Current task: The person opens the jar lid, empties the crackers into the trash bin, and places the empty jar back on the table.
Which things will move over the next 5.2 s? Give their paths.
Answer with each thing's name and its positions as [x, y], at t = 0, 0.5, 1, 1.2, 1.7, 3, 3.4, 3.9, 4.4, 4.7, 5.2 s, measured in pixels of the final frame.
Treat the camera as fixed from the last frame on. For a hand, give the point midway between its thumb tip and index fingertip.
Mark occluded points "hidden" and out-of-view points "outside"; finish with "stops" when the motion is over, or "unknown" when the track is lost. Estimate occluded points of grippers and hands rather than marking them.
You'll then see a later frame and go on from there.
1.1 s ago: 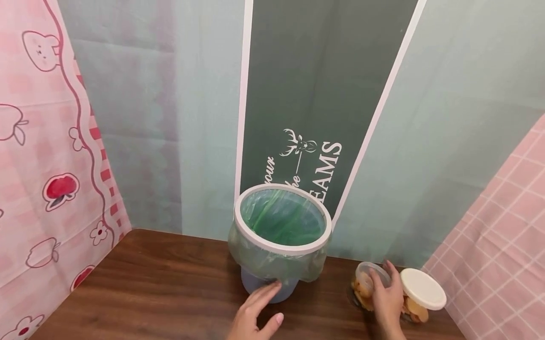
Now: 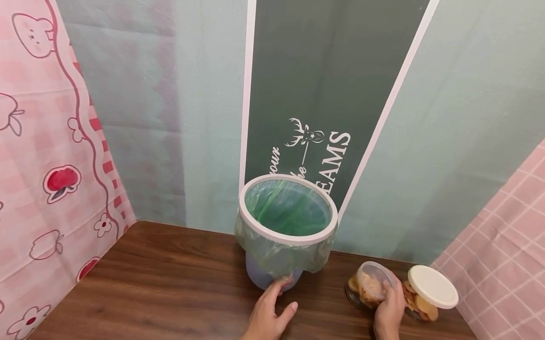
clear cracker jar with transparent lid: [369, 287] [359, 290] [347, 293] [340, 295] [320, 298] [287, 305] [278, 303] [269, 304] [257, 304] stops
left hand: [300, 295] [310, 294] [316, 294] [317, 294] [316, 293] [286, 294] [279, 291] [267, 294] [253, 295] [250, 292] [247, 288]
right hand: [395, 280] [383, 280] [367, 283] [360, 284] [338, 284] [303, 289] [295, 287] [287, 285] [266, 298] [257, 306] [255, 308]

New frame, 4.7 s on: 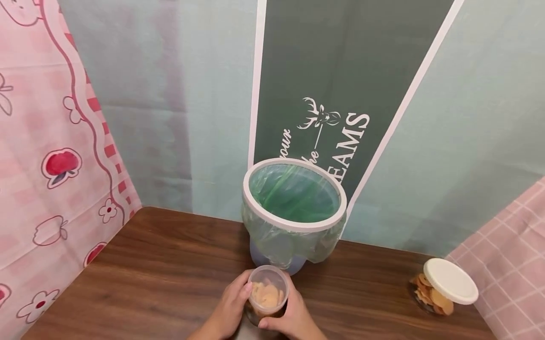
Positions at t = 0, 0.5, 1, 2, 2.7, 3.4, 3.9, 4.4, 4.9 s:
left hand: [261, 282] [257, 278] [265, 288] [279, 306] [282, 306] [273, 296] [271, 302] [275, 297] [276, 295]
right hand: [268, 297] [266, 298] [263, 302] [257, 309] [258, 308] [259, 305] stops

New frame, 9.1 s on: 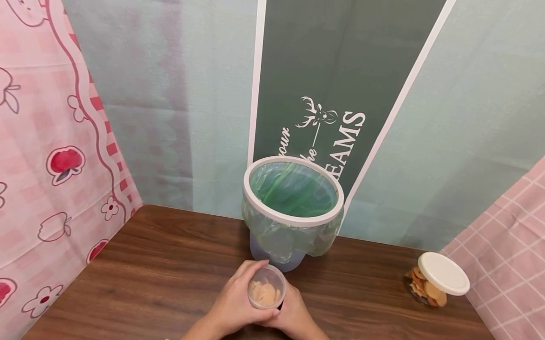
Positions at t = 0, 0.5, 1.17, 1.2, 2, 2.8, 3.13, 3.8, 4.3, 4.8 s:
clear cracker jar with transparent lid: [267, 290] [267, 290] [266, 290] [266, 290] [266, 294] stops
left hand: [278, 289] [279, 289] [279, 290] [279, 290] [280, 296] [282, 306] [283, 303] stops

